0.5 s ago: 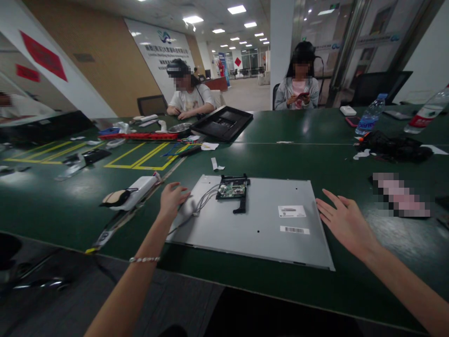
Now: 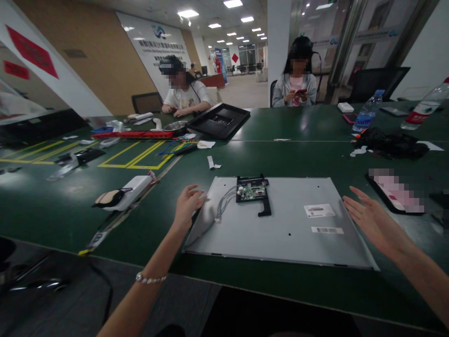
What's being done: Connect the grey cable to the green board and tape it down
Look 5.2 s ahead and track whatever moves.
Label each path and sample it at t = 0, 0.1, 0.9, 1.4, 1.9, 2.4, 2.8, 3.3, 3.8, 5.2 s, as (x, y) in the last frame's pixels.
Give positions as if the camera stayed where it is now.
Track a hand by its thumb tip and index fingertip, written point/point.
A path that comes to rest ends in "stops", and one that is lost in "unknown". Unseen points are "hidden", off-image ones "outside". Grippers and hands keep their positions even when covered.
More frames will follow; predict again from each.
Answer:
grey metal display panel: (275, 217) (281, 217) (300, 217) stops
green circuit board in black bracket: (251, 191) (256, 192) (275, 193) (275, 192) (284, 196) (297, 204) (299, 206) (298, 206) hidden (299, 208)
long white tape strip: (210, 161) (210, 161) (210, 161) (210, 161) (210, 161) (210, 161) (210, 161) (210, 161) (210, 161) (248, 170)
short white tape strip: (217, 167) (217, 167) (217, 167) (217, 167) (217, 167) (217, 167) (217, 167) (217, 167) hidden (256, 170)
grey cable: (220, 210) (225, 210) (257, 224) stops
left hand: (204, 193)/(199, 186) (208, 194)/(204, 187) (241, 209)/(236, 193) (254, 219)/(247, 197) (256, 218)/(245, 194) (282, 221)/(280, 180) (283, 222)/(285, 185) (283, 223)/(283, 185) (225, 168)/(223, 160) (248, 169)/(250, 165)
right hand: (361, 196)/(352, 188) (366, 197)/(357, 189) (341, 211)/(343, 186) (291, 207)/(281, 172) (296, 209)/(287, 172) (310, 218)/(303, 180) (313, 220)/(306, 184) (312, 210)/(307, 185) unknown

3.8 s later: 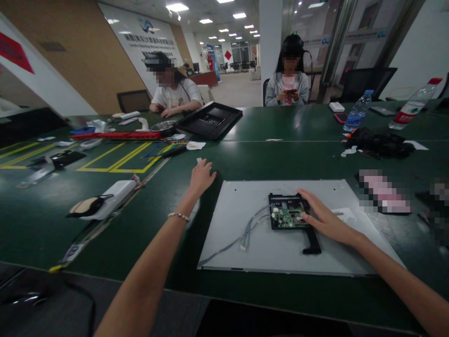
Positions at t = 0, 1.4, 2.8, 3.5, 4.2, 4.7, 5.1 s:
long white tape strip: (199, 161) (238, 175) (258, 192) (255, 190) (255, 184) (254, 189) (254, 189)
short white tape strip: hidden (246, 175) (266, 183) (295, 188) (294, 193) (291, 191) (289, 190)
left hand: (215, 172)/(213, 164) (237, 175)/(240, 170) (260, 193)/(261, 184) (248, 198)/(253, 190) (267, 203)/(273, 190) (278, 232)/(281, 193) (277, 232)/(280, 193)

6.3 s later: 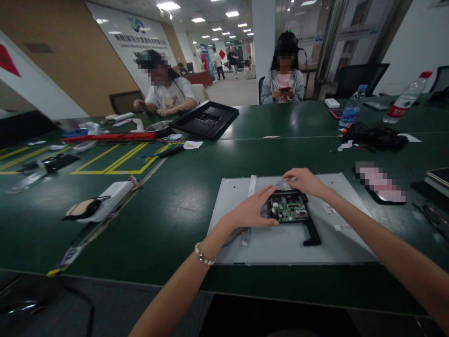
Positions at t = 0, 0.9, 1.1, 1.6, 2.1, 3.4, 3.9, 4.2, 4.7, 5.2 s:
long white tape strip: (252, 185) (252, 185) (252, 185) (252, 185) (252, 185) (252, 185) (256, 183) (256, 183) (257, 182) (265, 206)
right hand: (289, 182)/(282, 181) (288, 186)/(286, 188) (291, 185)/(288, 187) (296, 191)/(291, 192) (294, 188)/(289, 190) (295, 189)/(289, 190) (296, 190)/(291, 191) (296, 190)/(290, 191) (303, 184)/(295, 180) (303, 188)/(293, 185)

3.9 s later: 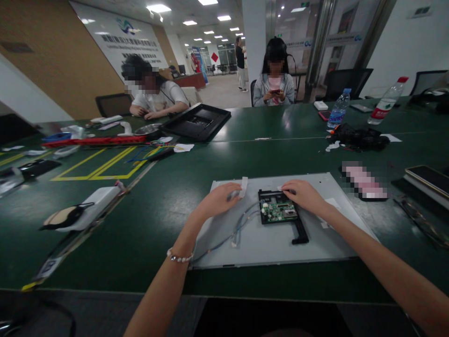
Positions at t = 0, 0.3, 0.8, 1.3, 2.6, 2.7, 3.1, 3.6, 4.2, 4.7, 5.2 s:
grey metal display panel: (277, 216) (277, 216) (277, 216) (277, 216) (277, 216) (277, 216) (277, 216) (277, 216) (277, 215) (268, 215) (250, 215)
green circuit board in black bracket: (279, 208) (279, 208) (279, 208) (279, 208) (279, 208) (279, 208) (279, 208) (279, 208) (279, 208) (267, 207) (247, 206)
long white tape strip: (243, 186) (244, 186) (244, 185) (251, 208) (240, 220) (240, 220) (241, 219) (246, 225) (243, 221) (232, 220) (215, 221)
short white tape strip: (280, 188) (280, 188) (280, 188) (280, 188) (280, 188) (280, 188) (280, 188) (280, 188) (280, 188) (271, 188) (255, 189)
grey cable: (235, 232) (235, 232) (235, 232) (235, 232) (235, 232) (235, 232) (235, 232) (235, 232) (235, 232) (226, 229) (205, 227)
left hand: (238, 198)/(244, 192) (238, 198)/(244, 196) (243, 190)/(246, 191) (249, 224)/(254, 222) (239, 233)/(244, 223) (240, 233)/(245, 224) (242, 230)/(243, 219) (250, 232)/(246, 221) (243, 231)/(239, 219) (315, 257)/(320, 239) (332, 263)/(322, 234)
right hand: (285, 191)/(280, 193) (285, 192)/(279, 193) (291, 186)/(284, 182) (290, 190)/(281, 187) (254, 237)/(249, 236) (254, 238)/(249, 237) (255, 258)/(247, 236) (316, 239)/(306, 216) (368, 223)/(362, 211) (352, 228)/(348, 210) (330, 235)/(329, 212)

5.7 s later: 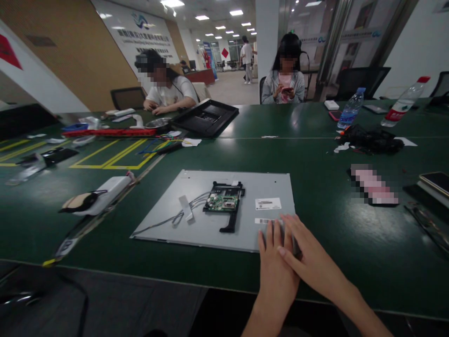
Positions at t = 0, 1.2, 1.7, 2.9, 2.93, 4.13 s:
grey metal display panel: (228, 207) (187, 204) stops
green circuit board in black bracket: (223, 198) (183, 197) (181, 195) (183, 184) stops
long white tape strip: (186, 208) (135, 208) (134, 200) (134, 200) (134, 200) (150, 177)
short white tape strip: (235, 183) (202, 181) (189, 168) stops
grey cable: (180, 214) (130, 214) (128, 206) stops
left hand: (293, 253)/(292, 225) (239, 239)/(238, 216) (192, 217)/(192, 202) (191, 180)/(186, 179) (190, 178)/(186, 176) (154, 182)/(153, 181)
right hand: (284, 250)/(281, 218) (226, 243)/(223, 219) (228, 242)/(223, 223) stops

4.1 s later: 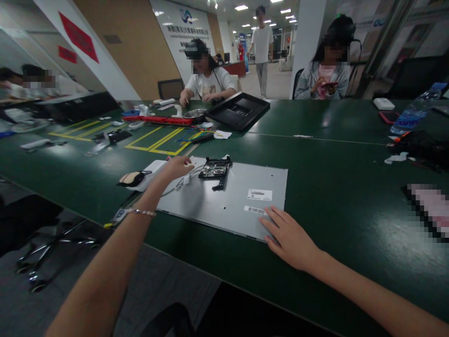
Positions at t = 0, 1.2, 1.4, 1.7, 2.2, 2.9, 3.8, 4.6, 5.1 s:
grey metal display panel: (228, 196) (228, 196) (228, 196) (223, 196) (225, 198) (237, 204) (252, 214) (280, 224) (309, 227)
green circuit board in black bracket: (215, 169) (215, 169) (215, 169) (215, 169) (217, 171) (226, 175) (241, 182) (264, 189) (285, 192)
long white tape strip: (192, 161) (211, 153) stops
grey cable: (181, 183) (181, 183) (181, 183) (181, 183) (170, 184) (182, 191) (198, 198) (226, 207) (249, 211)
right hand: (267, 240)/(260, 221) (266, 238)/(259, 218) (266, 239)/(259, 219) (281, 208)/(281, 189) (300, 198)/(302, 186) (313, 200)/(312, 191) (356, 218)/(350, 205) (406, 231)/(397, 217) (442, 239)/(433, 223)

